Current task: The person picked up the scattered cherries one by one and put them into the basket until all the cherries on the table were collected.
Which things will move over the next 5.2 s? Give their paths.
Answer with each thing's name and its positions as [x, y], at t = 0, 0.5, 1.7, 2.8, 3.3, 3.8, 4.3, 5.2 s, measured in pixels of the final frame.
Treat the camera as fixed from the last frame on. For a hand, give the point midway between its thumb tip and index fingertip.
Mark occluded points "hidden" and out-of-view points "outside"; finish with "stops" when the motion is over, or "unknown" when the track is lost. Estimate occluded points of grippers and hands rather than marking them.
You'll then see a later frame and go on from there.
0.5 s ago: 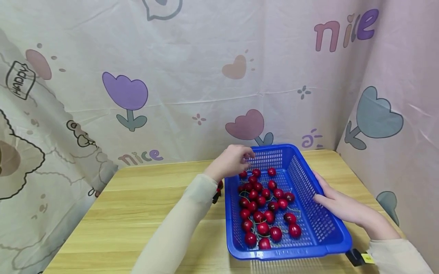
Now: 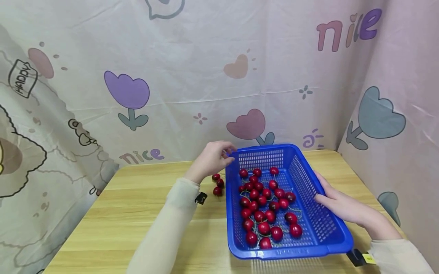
red cherry: [217, 191] [217, 191] [217, 192] [214, 192] [215, 184] [230, 188] [249, 211] hidden
left hand: [232, 157] [219, 171] [214, 194] [213, 195] [214, 189] [230, 193] [249, 217] [220, 181]

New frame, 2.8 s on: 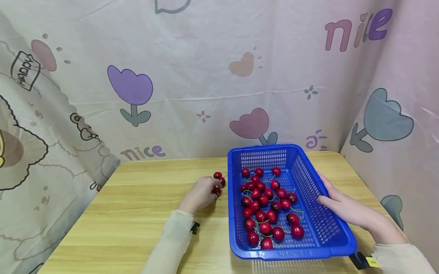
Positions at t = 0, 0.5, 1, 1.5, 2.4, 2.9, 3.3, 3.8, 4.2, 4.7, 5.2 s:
red cherry: [216, 191] [217, 182] [233, 188] [252, 212] hidden hidden hidden hidden hidden hidden hidden
pair of red cherries: [219, 179] [219, 179] [219, 179] [219, 179] [219, 179] [219, 179] [220, 179] [218, 178] [216, 178] [216, 176] [217, 166]
left hand: [215, 194] [216, 188] [233, 192] [252, 217] [222, 180] [214, 175] [216, 180] [213, 180] [211, 179] [210, 174] [211, 164]

